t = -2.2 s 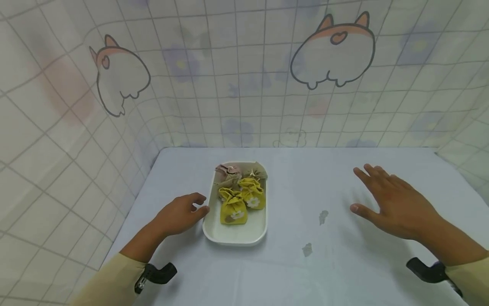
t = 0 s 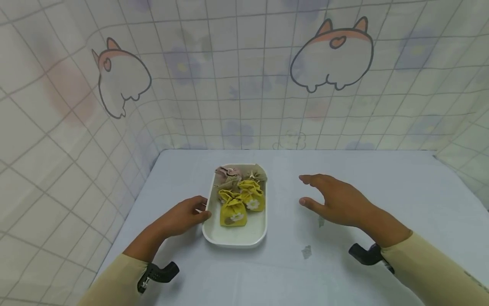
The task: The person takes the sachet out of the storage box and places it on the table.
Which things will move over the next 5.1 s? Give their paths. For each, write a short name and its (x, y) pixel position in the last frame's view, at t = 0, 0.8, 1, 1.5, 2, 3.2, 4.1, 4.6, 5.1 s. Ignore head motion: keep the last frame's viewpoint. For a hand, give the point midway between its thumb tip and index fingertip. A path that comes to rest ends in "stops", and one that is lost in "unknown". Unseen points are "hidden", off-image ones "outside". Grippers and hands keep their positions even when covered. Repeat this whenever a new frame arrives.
right hand: (297, 189) (279, 192) (275, 193) (270, 195) (265, 196) (250, 200) (243, 199) (238, 198) (236, 199)

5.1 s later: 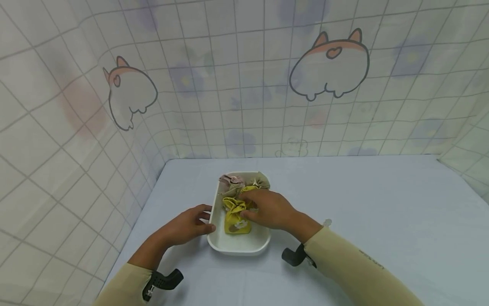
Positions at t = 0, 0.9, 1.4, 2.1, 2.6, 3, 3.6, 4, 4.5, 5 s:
yellow sachet with white flower: (237, 218) (239, 219) (244, 223) (254, 211) (269, 202) (276, 196) (297, 190) (309, 189) (325, 188) (336, 187)
right hand: (239, 205) (244, 206) (246, 206) (255, 195) (266, 184) (277, 179) (298, 174) (311, 172) (327, 172) (340, 171)

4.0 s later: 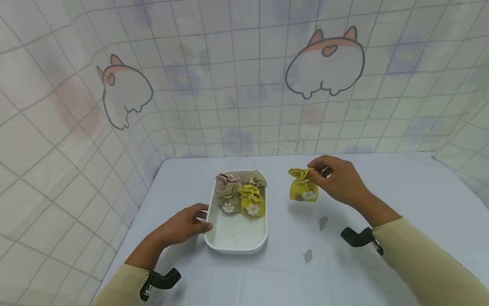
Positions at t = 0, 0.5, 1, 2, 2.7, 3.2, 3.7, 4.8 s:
yellow sachet with white flower: (303, 187) (319, 186) (330, 185) (342, 187) stops
right hand: (307, 170) (323, 170) (336, 169) (346, 168) (319, 171) (305, 176) (293, 180) (275, 186)

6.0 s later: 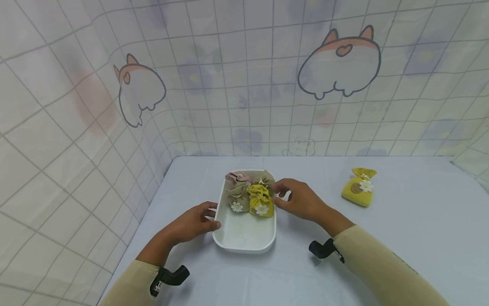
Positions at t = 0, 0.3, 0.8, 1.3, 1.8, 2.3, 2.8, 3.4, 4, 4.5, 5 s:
yellow sachet with white flower: (261, 202) (261, 202) (261, 202) (261, 202) (260, 203) (261, 199) (263, 192) (278, 186) (299, 183) (316, 183) (325, 184)
right hand: (270, 194) (267, 195) (264, 196) (263, 194) (264, 192) (264, 186) (267, 178) (277, 170) (298, 168) (313, 167) (323, 169)

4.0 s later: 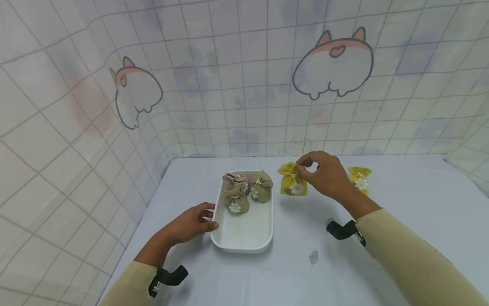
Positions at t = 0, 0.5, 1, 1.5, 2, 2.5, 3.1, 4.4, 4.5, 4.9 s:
yellow sachet with white flower: (293, 181) (310, 180) (318, 180) (319, 186) stops
right hand: (295, 167) (309, 166) (319, 168) (326, 167) (314, 172) (298, 174) (284, 178) (268, 182) stops

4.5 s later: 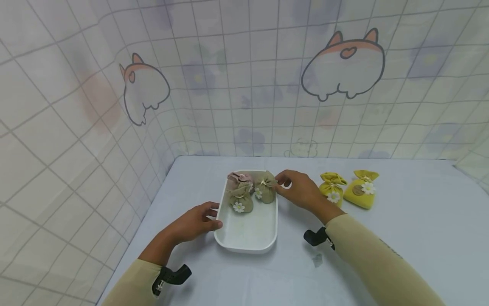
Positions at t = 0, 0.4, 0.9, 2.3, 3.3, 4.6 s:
beige sachet with white flower: (265, 189) (265, 189) (265, 189) (279, 181) (304, 187) (317, 196)
right hand: (273, 183) (272, 183) (272, 182) (285, 166) (308, 171) (321, 179)

